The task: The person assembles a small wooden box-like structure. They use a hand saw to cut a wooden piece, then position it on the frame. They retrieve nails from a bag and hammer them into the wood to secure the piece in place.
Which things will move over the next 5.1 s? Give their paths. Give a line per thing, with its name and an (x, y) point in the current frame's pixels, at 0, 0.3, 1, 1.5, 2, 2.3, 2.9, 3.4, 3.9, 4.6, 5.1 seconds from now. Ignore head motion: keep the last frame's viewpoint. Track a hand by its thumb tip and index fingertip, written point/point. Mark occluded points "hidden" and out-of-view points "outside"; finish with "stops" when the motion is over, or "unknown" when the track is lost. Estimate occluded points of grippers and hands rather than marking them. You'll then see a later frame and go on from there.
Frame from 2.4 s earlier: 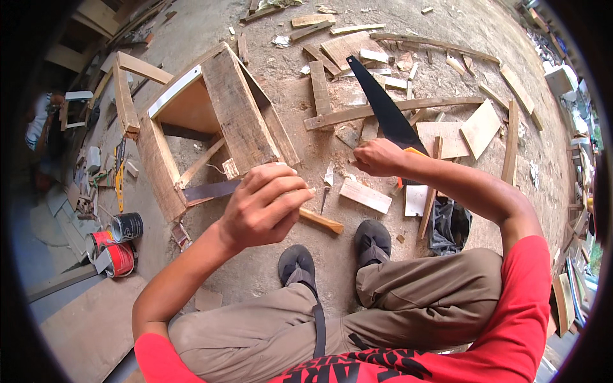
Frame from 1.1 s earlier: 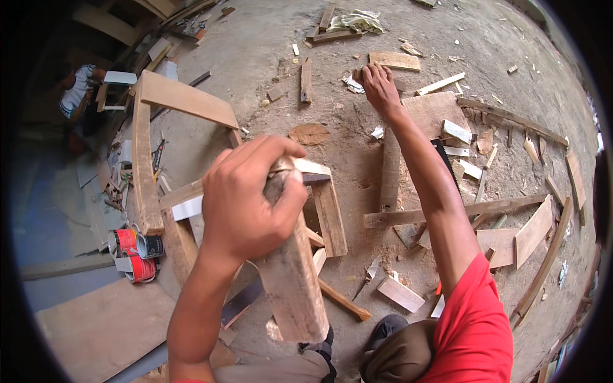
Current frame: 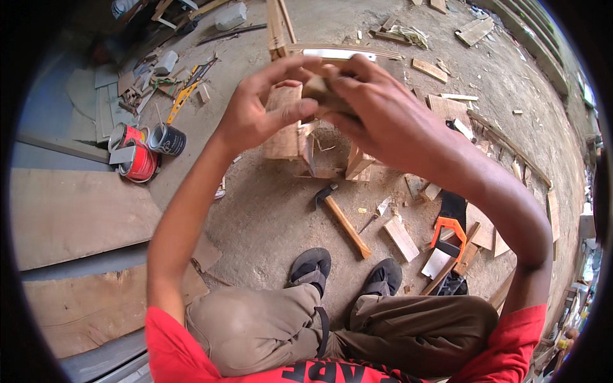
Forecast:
short dark weathered wooden slat: (324, 93) (316, 140) (326, 150) (316, 152) (321, 150) (322, 150) (324, 150) (336, 150) stops
left hand: (314, 107)/(319, 74) (280, 152)/(272, 122) (274, 163)/(269, 130) (278, 167)/(271, 135) (276, 165)/(270, 137) (275, 164)/(268, 135) (275, 165)/(267, 134) (291, 215)/(290, 211) (337, 235)/(338, 232) (425, 274)/(430, 274) (437, 294)/(442, 294)
right hand: (336, 115)/(328, 93) (362, 152)/(356, 112) (389, 171)/(387, 140) (388, 172)/(386, 138) (387, 170)/(386, 135) (385, 166)/(386, 132) (384, 167)/(387, 131) (408, 208)/(416, 185) (383, 227)/(383, 222) (451, 296)/(455, 291) (445, 291)/(448, 286)

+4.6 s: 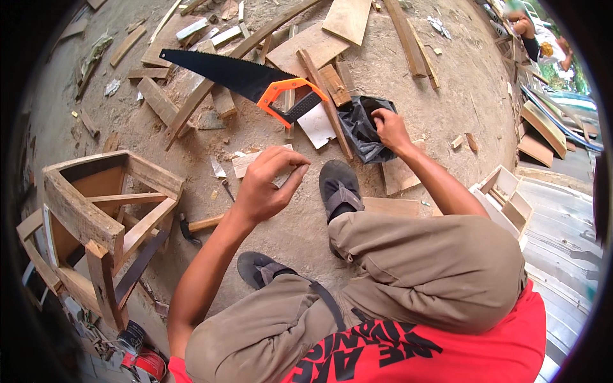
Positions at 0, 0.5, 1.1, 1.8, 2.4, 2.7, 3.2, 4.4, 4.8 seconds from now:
claw hammer with wooden handle: (209, 223) (209, 223) (209, 223) (209, 223) (209, 223) (209, 223) (209, 223) (238, 177) (121, 148)
small metal nail: hidden hidden hidden (378, 113) (346, 103) (305, 104) (240, 168) (90, 247) (94, 246)
left hand: (302, 171)/(304, 166) (332, 176)/(335, 170) (359, 132)/(357, 129) (375, 117)/(373, 113) (343, 102)/(350, 106) (303, 110)/(302, 103) (233, 181)/(230, 172) (97, 257)/(89, 251) (102, 254)/(92, 249)
right hand: (374, 119)/(372, 112) (366, 121)/(362, 114) (373, 123)/(373, 118) (384, 111)/(380, 107) (367, 99)/(362, 97) (308, 102)/(305, 101) (251, 168)/(251, 162) (261, 183)/(259, 171) (180, 165)/(181, 145)

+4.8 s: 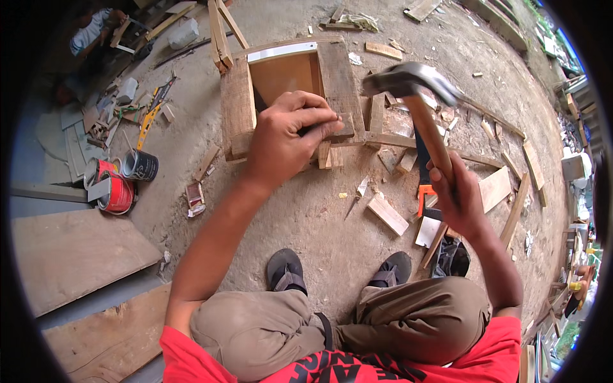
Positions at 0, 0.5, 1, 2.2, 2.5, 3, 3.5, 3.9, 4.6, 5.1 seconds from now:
claw hammer with wooden handle: (429, 134) (429, 126) (432, 127) (386, 158) (387, 160) (397, 142) (391, 155) (399, 157) (393, 172) (389, 160)
small metal nail: (340, 118) (344, 120) (345, 120) (333, 129) (338, 126) (341, 124) (346, 121) stops
left hand: (335, 127)/(336, 116) (337, 129)/(338, 116) (337, 127)/(337, 117) (333, 139)/(326, 128) (341, 132)/(325, 124) (345, 131)/(332, 121) (345, 127)/(333, 119) (349, 130)/(333, 118) (348, 128)/(335, 119) (346, 126)/(333, 122)
right hand: (430, 175)/(433, 169) (443, 175)/(445, 161) (441, 179)/(448, 171) (398, 208)/(401, 183) (404, 215)/(409, 194) (408, 206)/(415, 190) (401, 211)/(406, 200) (405, 213)/(408, 203) (393, 222)/(396, 214) (392, 214)/(395, 204)

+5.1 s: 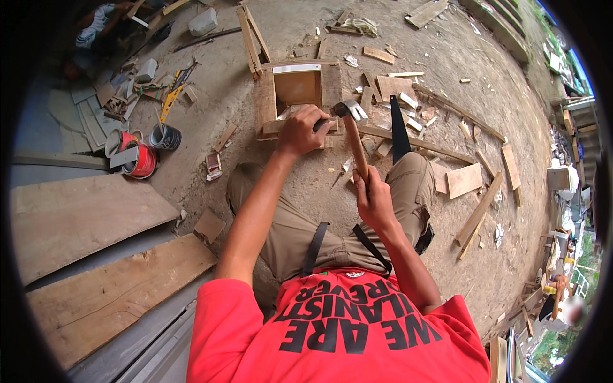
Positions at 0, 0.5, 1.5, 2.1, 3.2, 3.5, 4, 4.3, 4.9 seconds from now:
left hand: (333, 122)/(325, 119) (333, 123)/(325, 120) (331, 133)/(326, 122) (332, 133)/(328, 123) (333, 134)/(322, 117) (335, 136)/(322, 118) (320, 108)/(322, 102) (313, 101)/(304, 111) (308, 105)/(301, 115)
right hand: (356, 177)/(359, 172) (357, 179)/(361, 172) (357, 179)/(361, 173) (359, 177)/(364, 172) (356, 181)/(361, 174) (358, 179)/(363, 170) (354, 184)/(358, 177) (355, 185)/(359, 179) (355, 190)/(361, 181)

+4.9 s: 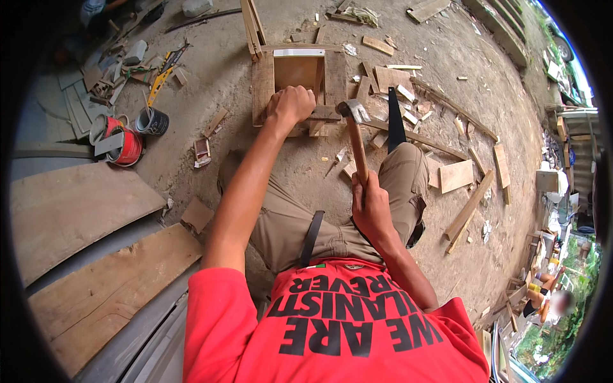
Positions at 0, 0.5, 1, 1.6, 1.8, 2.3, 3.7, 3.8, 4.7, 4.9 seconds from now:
short dark weathered wooden slat: (304, 112) (303, 115) (303, 113) (306, 113) (303, 114) (307, 112) (315, 109) (341, 102) (324, 104) (319, 106)
claw hammer with wooden handle: (357, 145) (368, 140) (357, 137) (352, 148) (424, 129) (355, 148) (361, 86) (383, 86) (371, 83) (373, 88)
left hand: (308, 92)/(299, 103) (308, 93)/(300, 104) (307, 92)/(299, 103) (312, 91)/(303, 102) (306, 93)/(298, 105) (312, 91)/(302, 103) (272, 102)/(272, 107) (304, 101)/(300, 105) (296, 117)/(271, 86) (293, 127)/(279, 102)
right hand: (355, 184)/(361, 175) (356, 176)/(360, 167) (353, 177)/(357, 171) (353, 179)/(357, 176) (371, 170)/(374, 168) (352, 177)/(358, 175) (355, 99)/(351, 109) (376, 92)/(373, 105) (358, 91)/(358, 104) (356, 94)/(358, 108)

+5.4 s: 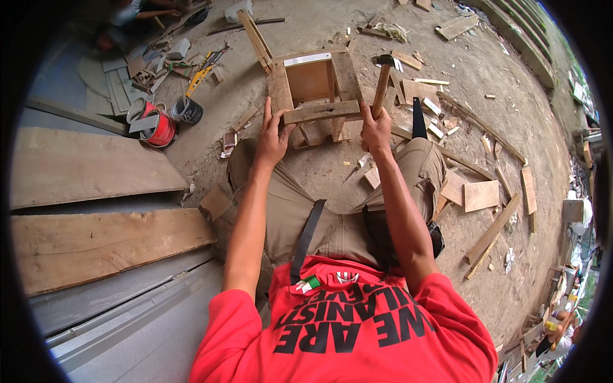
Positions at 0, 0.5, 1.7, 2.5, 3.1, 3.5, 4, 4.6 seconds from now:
claw hammer with wooden handle: (381, 88) (380, 91) (369, 155) (390, 170) (390, 170) (390, 170) (390, 170) (363, 163)
small metal nail: hidden hidden hidden hidden hidden (439, 236) (415, 147) (376, 140)
left hand: (295, 125)/(286, 108) (293, 127)/(282, 111) (326, 114)/(332, 88) (410, 201)/(417, 202) (422, 206)/(427, 205) (422, 206)/(427, 204) (412, 143)/(415, 144) (373, 142)/(373, 135)
right hand: (362, 102)/(363, 112) (361, 104)/(361, 116) (373, 175)/(376, 170) (432, 235)/(436, 234) (424, 242)/(427, 243) (437, 239)/(440, 237) (413, 153)/(417, 147) (359, 178)/(370, 169)

